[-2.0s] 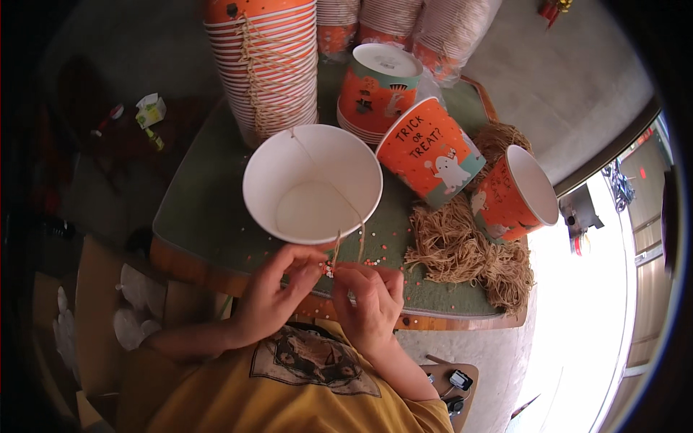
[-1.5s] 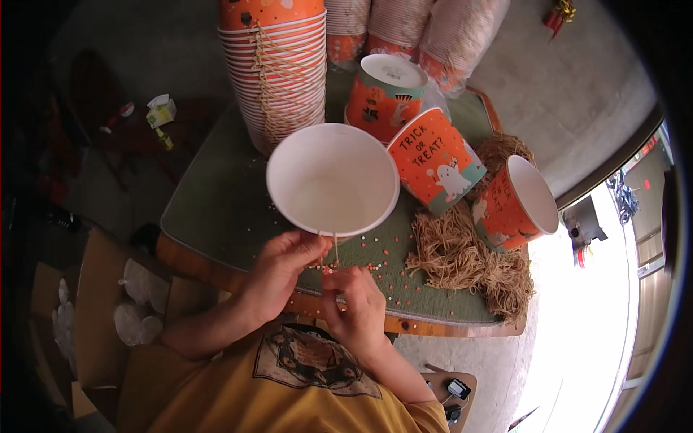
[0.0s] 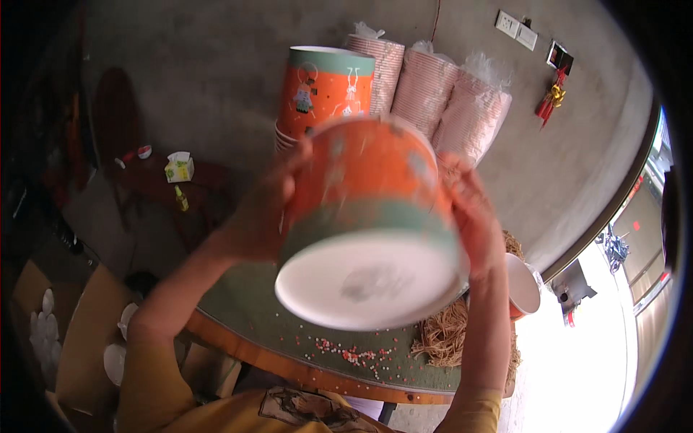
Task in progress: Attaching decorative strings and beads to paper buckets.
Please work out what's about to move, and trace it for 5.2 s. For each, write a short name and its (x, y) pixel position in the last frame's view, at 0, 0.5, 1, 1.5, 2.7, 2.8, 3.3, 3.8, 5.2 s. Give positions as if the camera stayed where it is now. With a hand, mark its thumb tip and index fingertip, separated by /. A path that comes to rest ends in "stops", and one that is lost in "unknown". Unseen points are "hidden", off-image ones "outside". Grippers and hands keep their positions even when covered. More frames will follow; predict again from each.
orange Halloween paper bucket: (370, 222) (353, 40) (331, 87) (331, 114) stops
orange Halloween paper bucket: (438, 267) (438, 267) (438, 267) (438, 267) (391, 283) (389, 284) (371, 282) stops
tan twine string: hidden (339, 99) (322, 140) (322, 140) hidden hidden hidden hidden hidden
tan twine string: hidden hidden hidden hidden hidden hidden hidden (422, 337) (364, 347)
left hand: (315, 234)/(308, 154) (322, 45)/(299, 6) (302, 86)/(291, 60) (294, 143)/(290, 125) (351, 273)/(354, 272) (348, 276)/(352, 275) (314, 258)/(327, 265) (315, 272)/(342, 271) (344, 346)/(355, 337)
right hand: (454, 181)/(442, 161) (417, 44)/(409, 57) (380, 80)/(374, 98) (431, 173)/(420, 168) (428, 322)/(425, 311) (427, 320)/(425, 308) (439, 337)/(439, 330) (420, 350)/(422, 346) (362, 353)/(367, 342)

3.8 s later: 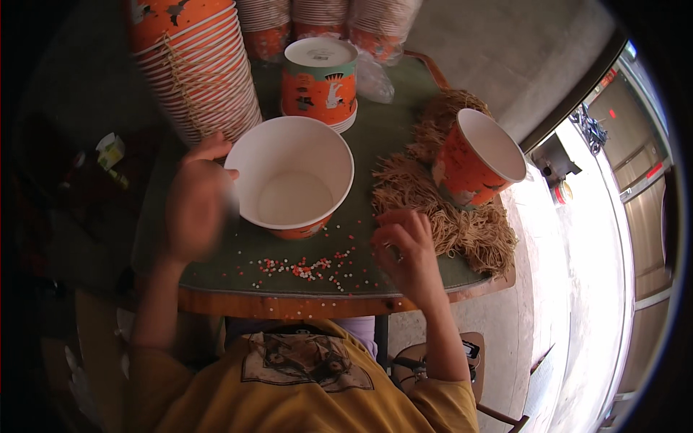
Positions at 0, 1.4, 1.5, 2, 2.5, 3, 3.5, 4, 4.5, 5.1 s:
orange Halloween paper bucket: (290, 178) (290, 178) (290, 178) (281, 182) (283, 182) (277, 179) (275, 175) (274, 177) (273, 179) (281, 179)
tan twine string: (380, 229) (300, 261) (303, 255) (330, 255) (326, 255) (314, 225) (314, 201) (322, 207) (324, 206) (331, 204)
left hand: (211, 187)/(235, 174) (276, 266)/(279, 252) (274, 250)/(274, 234) (291, 240)/(298, 223) (291, 234)/(303, 214) (302, 215)/(295, 212) (313, 219)/(320, 197) (316, 208)/(316, 207) (319, 208)/(324, 215) (322, 203)/(328, 205)
right hand: (382, 246)/(382, 241) (301, 269)/(304, 253) (308, 264)/(311, 255) (316, 238)/(324, 243) (312, 234)/(321, 237) (316, 231)/(326, 229) (316, 210)/(314, 207) (310, 235)/(307, 233) (355, 180)/(342, 181) (316, 229)/(324, 226)

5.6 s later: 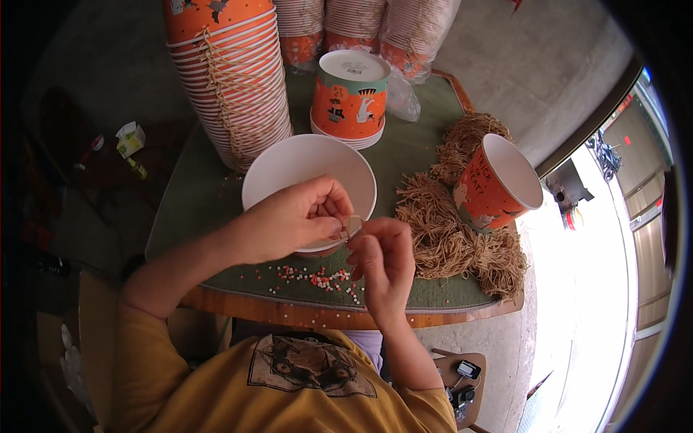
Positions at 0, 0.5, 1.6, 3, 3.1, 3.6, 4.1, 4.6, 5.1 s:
orange Halloween paper bucket: (310, 188) (311, 190) (311, 190) (311, 190) (311, 190) (311, 190) (312, 192) (333, 177) (332, 173)
tan twine string: (355, 220) (352, 229) (344, 233) (350, 238) (350, 241) (338, 251) (323, 270) (359, 286) (353, 274)
left hand: (345, 226)/(348, 216) (343, 231)/(354, 215) (334, 233)/(333, 225) (342, 241)/(345, 217) (338, 239)/(342, 223) (330, 235)/(338, 230) (312, 268)/(315, 256) (308, 231)/(316, 236) (293, 201)/(294, 211)
right hand: (367, 237)/(364, 226) (351, 239)/(357, 237) (345, 241)/(353, 236) (357, 242)/(364, 236) (354, 247)/(361, 245) (338, 254)/(340, 262) (311, 290)/(309, 289) (295, 291)/(296, 289) (291, 274)/(294, 270)

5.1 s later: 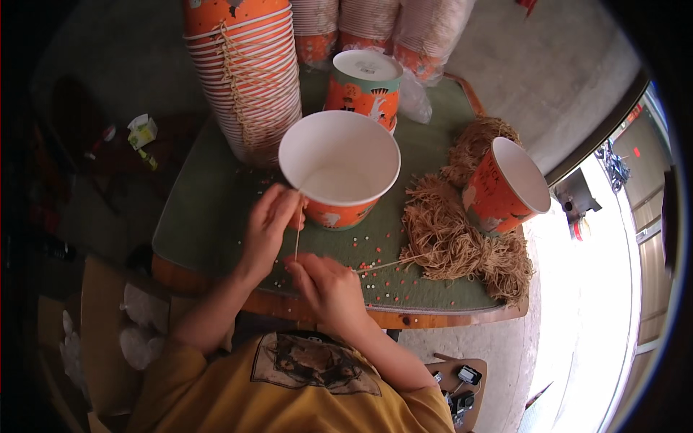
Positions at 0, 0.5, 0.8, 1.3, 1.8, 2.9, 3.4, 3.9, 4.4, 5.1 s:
orange Halloween paper bucket: (339, 169) (327, 163) (299, 191) (297, 191) (297, 191) (289, 182) (286, 181) (288, 180) stops
tan twine string: (357, 271) (346, 243) (362, 189) (362, 207) (355, 203) (347, 175) (342, 171) (347, 172) (350, 175) (353, 176)
left hand: (300, 196)/(300, 205) (333, 215)/(332, 192) (256, 174)/(248, 176) (335, 296)/(337, 290) (316, 286)/(313, 287) (285, 212)/(292, 201) (295, 216)/(296, 207) (303, 218)/(304, 208) (307, 227)/(314, 208) (320, 222)/(323, 209)
right hand: (294, 268)/(298, 265) (394, 269)/(372, 289) (416, 208)/(405, 227) (396, 224)/(380, 248) (322, 298)/(316, 267) (326, 242)/(328, 234) (318, 251)/(321, 239) (325, 245)/(329, 241) (329, 232)/(333, 228) (330, 226)/(336, 227)

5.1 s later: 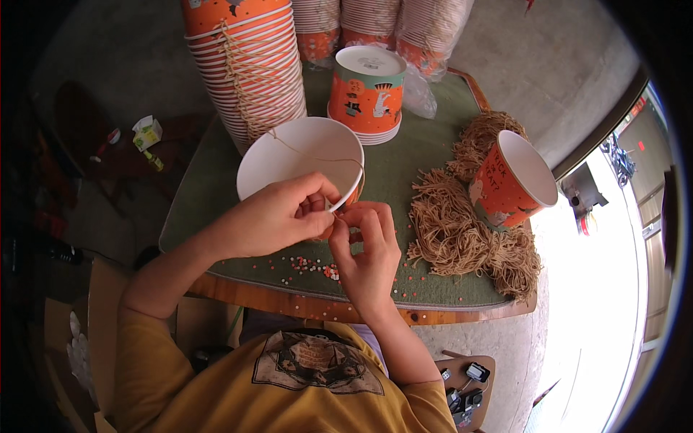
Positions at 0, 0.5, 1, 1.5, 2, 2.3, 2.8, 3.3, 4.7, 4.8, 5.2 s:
orange Halloween paper bucket: (301, 175) (300, 176) (309, 178) (305, 177) (310, 184) stops
tan twine string: (363, 172) (363, 176) (359, 173) (352, 184) (353, 172) (358, 175) (368, 202) (366, 206) (361, 199) stops
left hand: (330, 218)/(333, 205) (326, 208)/(323, 209) (335, 201)/(349, 179) (346, 197)/(346, 199) (361, 211)/(360, 215) (362, 209)/(360, 215) (361, 209)/(363, 213) (349, 222)/(357, 209) (347, 220)/(343, 213) (347, 221)/(344, 213) (352, 219)/(346, 200)
right hand: (340, 222)/(346, 223) (342, 223)/(348, 221) (349, 203)/(347, 203) (375, 204)/(373, 197) (375, 189)/(374, 181) (364, 227)/(372, 214) (351, 237)/(360, 228) (363, 232)/(367, 223) (352, 230)/(365, 225) (356, 227)/(368, 223) (361, 228)/(367, 220)

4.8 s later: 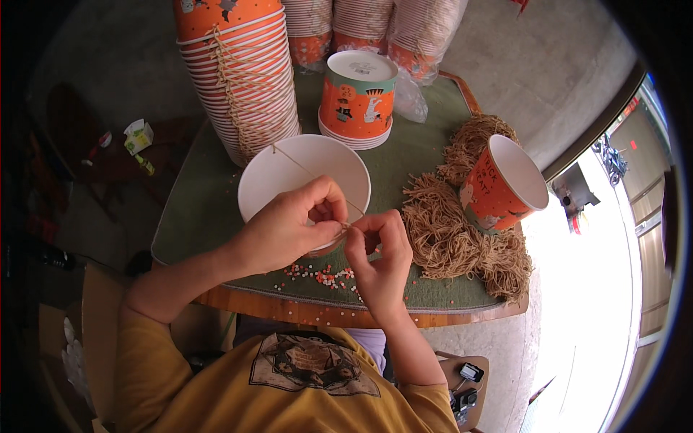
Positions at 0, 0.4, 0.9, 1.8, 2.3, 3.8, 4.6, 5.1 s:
orange Halloween paper bucket: (304, 191) (304, 191) (304, 191) (301, 190) (305, 188) (329, 175) outside outside
tan twine string: (353, 206) (355, 206) (361, 215) (349, 223) (344, 224) (369, 183) (280, 57) (234, 3)
left hand: (338, 227)/(336, 219) (343, 226)/(337, 207) (345, 234)/(352, 213) (328, 225)/(331, 219) (318, 268)/(321, 252) (281, 224)/(288, 218) unknown
right hand: (347, 233)/(360, 229) (353, 234)/(358, 226) (358, 233)/(363, 235) (335, 257)/(340, 254) (339, 278)/(343, 265) (357, 220)/(364, 206) unknown

